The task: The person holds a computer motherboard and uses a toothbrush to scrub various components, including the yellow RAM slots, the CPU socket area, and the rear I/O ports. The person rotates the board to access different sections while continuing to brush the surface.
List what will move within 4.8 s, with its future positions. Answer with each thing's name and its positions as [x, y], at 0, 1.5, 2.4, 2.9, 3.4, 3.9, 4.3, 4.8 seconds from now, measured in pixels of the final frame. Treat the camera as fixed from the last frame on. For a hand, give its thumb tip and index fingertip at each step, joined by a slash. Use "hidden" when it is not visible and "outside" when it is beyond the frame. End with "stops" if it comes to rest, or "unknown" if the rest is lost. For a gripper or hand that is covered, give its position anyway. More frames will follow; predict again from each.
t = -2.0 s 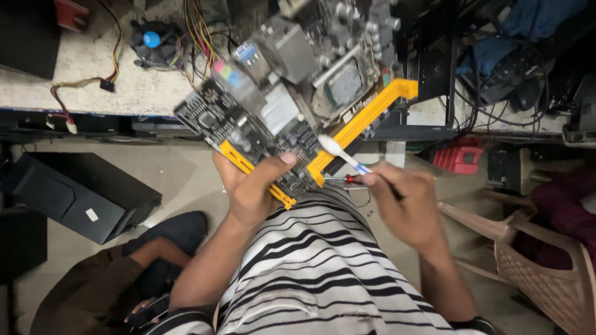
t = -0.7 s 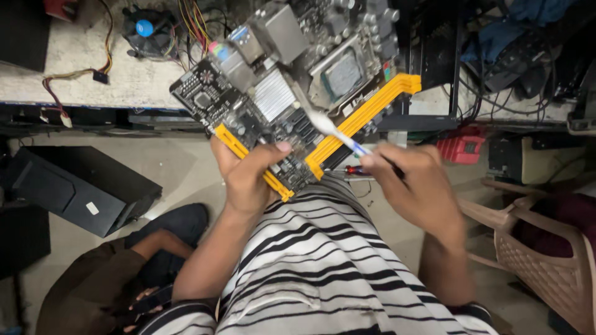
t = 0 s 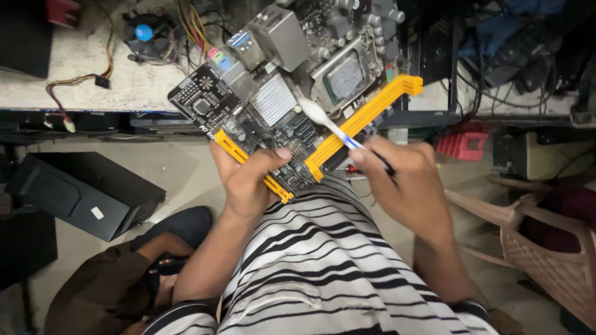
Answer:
computer motherboard with yellow slots: [298, 90] [309, 94] [288, 83] [274, 89] [292, 89] [317, 92] [316, 93] [341, 97]
white and blue toothbrush: [347, 140] [363, 153] [331, 182] [327, 177] [368, 170] [371, 165] [361, 173] [409, 157]
left hand: [274, 154]/[249, 118] [281, 161]/[261, 121] [269, 159]/[264, 161] [298, 176]/[287, 177] [289, 181]/[280, 182] [291, 181]/[287, 184] [291, 191]/[287, 196] [288, 168]/[290, 151]
right hand: [359, 156]/[361, 165] [371, 167]/[381, 175] [344, 202]/[346, 207] [337, 192]/[337, 204] [386, 166]/[402, 156] [391, 179]/[394, 173] [378, 184]/[388, 182] [439, 146]/[443, 139]

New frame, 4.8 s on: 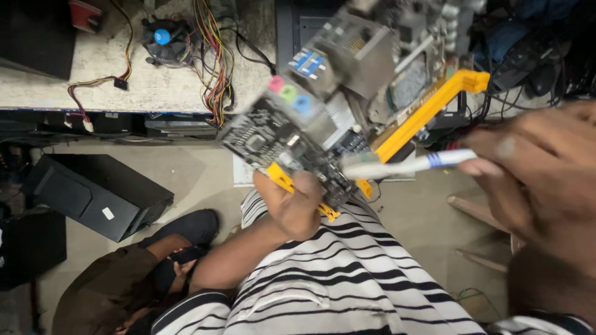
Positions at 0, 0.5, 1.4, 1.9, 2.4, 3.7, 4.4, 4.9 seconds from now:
computer motherboard with yellow slots: [359, 100] [379, 106] [382, 112] [378, 109] [376, 109] [364, 102] [362, 98] [337, 91]
white and blue toothbrush: [428, 162] [423, 126] [433, 134] [431, 120] [444, 110] [366, 175] [364, 175] [372, 173]
left hand: [304, 171]/[305, 154] [325, 180]/[326, 195] [324, 186]/[335, 169] [326, 171]/[335, 176] [326, 172]/[334, 176] [320, 176]/[328, 169] [312, 170]/[319, 163] [293, 167]/[287, 162]
right hand: [460, 152]/[464, 145] [469, 121]/[469, 87] [469, 117]/[483, 90] [450, 117]/[455, 100] [459, 117]/[470, 96] [384, 187]/[385, 174] [383, 194]/[388, 190] [382, 189]/[380, 179]

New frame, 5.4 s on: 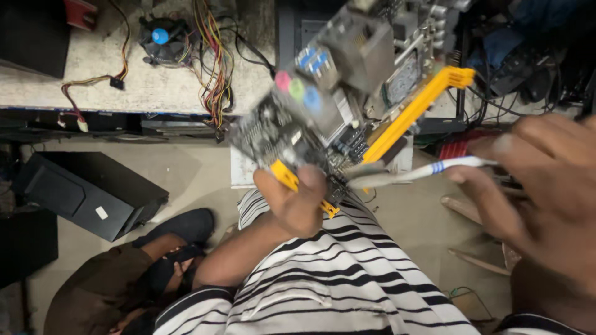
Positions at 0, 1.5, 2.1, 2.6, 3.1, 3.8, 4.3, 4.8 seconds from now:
computer motherboard with yellow slots: [359, 98] [392, 113] [345, 88] [325, 75] [306, 55] [330, 52] [358, 59] [361, 57]
white and blue toothbrush: [434, 168] [430, 147] [389, 192] [378, 214] [381, 220] [448, 196] [446, 179] [444, 180]
left hand: [310, 165]/[315, 165] [340, 172]/[340, 179] [306, 170]/[307, 176] [269, 156]/[273, 150] [216, 123]/[239, 85] [251, 106]/[262, 108] [285, 111]/[283, 118] [291, 100]/[300, 128]
right hand: [452, 173]/[476, 158] [437, 158]/[463, 142] [419, 233]/[394, 199] [395, 257]/[376, 207] [394, 240]/[384, 219] [462, 207]/[459, 184] [493, 207]/[449, 152] [496, 221]/[460, 161]

